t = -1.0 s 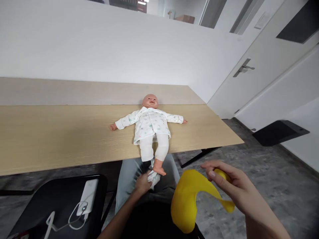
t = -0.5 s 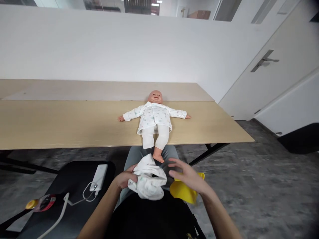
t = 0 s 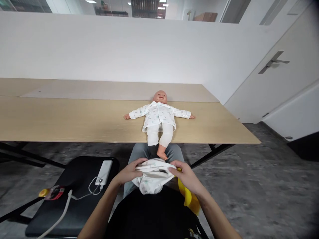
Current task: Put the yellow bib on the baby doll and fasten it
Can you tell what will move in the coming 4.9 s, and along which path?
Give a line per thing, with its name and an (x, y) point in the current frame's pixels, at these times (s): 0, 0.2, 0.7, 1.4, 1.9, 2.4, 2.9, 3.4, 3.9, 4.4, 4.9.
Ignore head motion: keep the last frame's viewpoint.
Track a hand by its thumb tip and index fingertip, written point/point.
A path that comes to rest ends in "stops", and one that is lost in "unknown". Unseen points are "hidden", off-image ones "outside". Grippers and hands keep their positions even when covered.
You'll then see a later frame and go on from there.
yellow silicone bib: (191, 199) (186, 198) (197, 193) (194, 212) (191, 228) (188, 223) (196, 203) (200, 213) (192, 201) (189, 189) (184, 183)
white patterned baby pants: (152, 177) (153, 174) (164, 167) (153, 191) (150, 186) (145, 177) (159, 175) (162, 179) (158, 175) (158, 158) (157, 151)
left hand: (140, 175)/(149, 160) (135, 165)/(143, 159) (127, 151)/(132, 146) (154, 193)/(163, 166) (150, 171)/(148, 170) (140, 163)/(136, 162) (152, 169)/(160, 155) (148, 178)/(148, 178) (149, 161)/(150, 162) (147, 142)/(147, 144) (151, 134)/(149, 137)
right hand: (169, 168)/(168, 170) (170, 167)/(170, 168) (190, 162)/(189, 154) (169, 192)/(164, 197) (168, 216)/(158, 198) (159, 192)/(162, 191) (174, 172)/(174, 172) (176, 175)/(177, 173) (171, 164)/(171, 164) (171, 146)/(171, 147) (172, 137)/(171, 137)

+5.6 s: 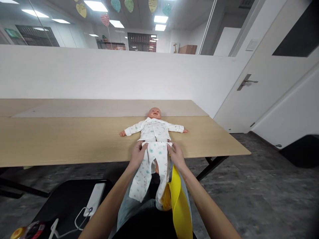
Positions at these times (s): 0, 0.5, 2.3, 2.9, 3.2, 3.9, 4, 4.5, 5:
yellow silicone bib: (180, 207) (175, 203) (171, 200) (175, 194) (176, 193) (174, 177) (173, 175) (177, 164) (212, 128)
white patterned baby pants: (154, 161) (154, 158) (149, 169) (156, 164) (156, 162) (157, 161) (156, 161) (161, 158) (164, 154)
left hand: (147, 144)/(147, 145) (146, 141)/(146, 142) (147, 143)/(152, 144) (145, 143)/(148, 143) (144, 137)/(147, 137) (146, 136)/(149, 137) (146, 136)/(151, 136) (166, 151)/(166, 139) (165, 149)/(165, 141)
right hand: (168, 145)/(167, 144) (168, 141)/(167, 140) (155, 164)/(153, 159) (165, 147)/(162, 139) (164, 141)/(162, 134) (164, 139)/(164, 140) (164, 139)/(165, 141) (167, 142)/(165, 138) (207, 87)/(209, 90)

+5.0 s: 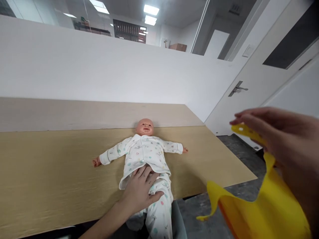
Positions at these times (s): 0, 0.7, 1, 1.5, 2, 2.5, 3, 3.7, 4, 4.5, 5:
yellow silicone bib: (267, 211) (184, 165) (189, 166) stops
white patterned baby pants: (159, 202) (157, 205) (158, 208) (158, 216) (161, 221) (159, 216) (157, 214) (161, 200) (161, 195) (160, 209) (159, 204)
left hand: (161, 192)/(160, 175) (159, 191)/(160, 175) (159, 188)/(160, 174) (159, 188)/(161, 174) (164, 195)/(161, 176) (158, 183)/(159, 175) (154, 189)/(161, 175) (160, 220)/(163, 184) (159, 202)/(163, 183) (159, 204)/(158, 176) (153, 194)/(153, 172)
right hand: (244, 116)/(240, 117) (177, 118)/(177, 122) (177, 135)/(178, 131) (166, 217)/(166, 220) (168, 196)/(168, 197) (166, 214)/(168, 216) (164, 217)/(169, 218) (162, 210)/(159, 203) (173, 203)/(161, 200) (170, 181)/(166, 176) (166, 169)/(164, 172)

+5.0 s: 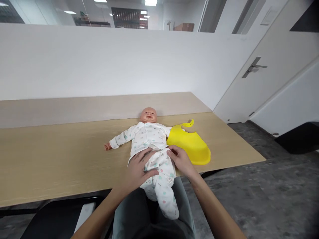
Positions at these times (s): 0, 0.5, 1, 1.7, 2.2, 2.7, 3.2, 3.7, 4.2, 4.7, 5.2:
white patterned baby pants: (161, 178) (157, 173) (156, 174) (157, 174) (159, 175) (158, 175) (156, 171) (156, 172) (155, 172) (155, 175) (155, 177)
left hand: (156, 170)/(156, 152) (141, 162)/(138, 153) (137, 154)/(140, 156) (140, 159)/(142, 155) (149, 163)/(150, 157) (141, 160)/(142, 156) (139, 149)/(136, 156) (139, 151)/(136, 157) (138, 148)/(134, 154) (132, 167)/(129, 164) (135, 162)/(132, 163)
right hand: (168, 151)/(167, 154) (167, 148)/(166, 148) (169, 148)/(168, 150) (168, 149)/(167, 149) (167, 150)/(168, 152) (165, 152)/(169, 153) (165, 144)/(169, 149) (163, 148)/(167, 151) (164, 146)/(166, 149) (164, 149)/(167, 152) (164, 151)/(168, 155)

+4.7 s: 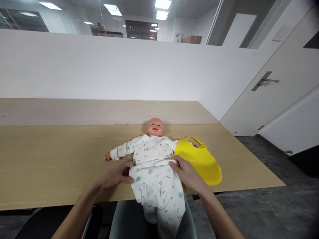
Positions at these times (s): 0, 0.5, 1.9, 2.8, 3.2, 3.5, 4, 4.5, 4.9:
white patterned baby pants: (159, 192) (159, 194) (158, 195) (156, 194) (151, 192) (152, 195) (152, 194) stops
left hand: (135, 181)/(132, 176) (139, 175)/(136, 174) unknown
right hand: (170, 162)/(173, 165) (170, 164)/(174, 169) (178, 167)/(166, 164) (170, 190)/(168, 176) (163, 187)/(162, 172) (163, 184)/(162, 172) (165, 184)/(162, 175) (163, 181)/(162, 169) (165, 176)/(168, 175)

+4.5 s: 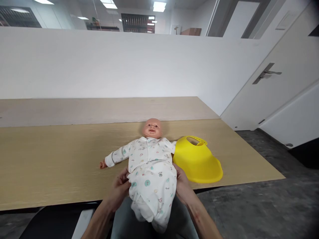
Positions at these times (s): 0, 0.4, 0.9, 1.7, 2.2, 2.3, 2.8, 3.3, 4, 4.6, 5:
white patterned baby pants: (153, 191) (153, 188) (151, 189) (152, 183) (154, 175) (154, 175) (157, 181) (158, 180) (155, 184) (153, 187) (157, 185)
baby doll in white shirt: (151, 154) (151, 152) (150, 152) (152, 148) (152, 144) (152, 144) (151, 151) (151, 151) (152, 156) stops
left hand: (138, 182)/(139, 168) (135, 174)/(134, 168) (126, 177)/(126, 175) (134, 158)/(130, 164) (137, 151)/(135, 155) (138, 150)/(136, 155) (135, 162)/(133, 160) (139, 189)/(139, 186) (131, 194)/(130, 193) (136, 213)/(138, 207) (145, 193)/(147, 194)
right hand: (163, 177)/(161, 166) (165, 172)/(168, 171) (176, 174)/(176, 173) (169, 153)/(173, 159) (169, 145)/(170, 149) (168, 144)/(170, 149) (167, 150)/(168, 147) (156, 222)/(154, 205) (149, 198)/(155, 192) (141, 202)/(149, 204) (146, 213)/(138, 214)

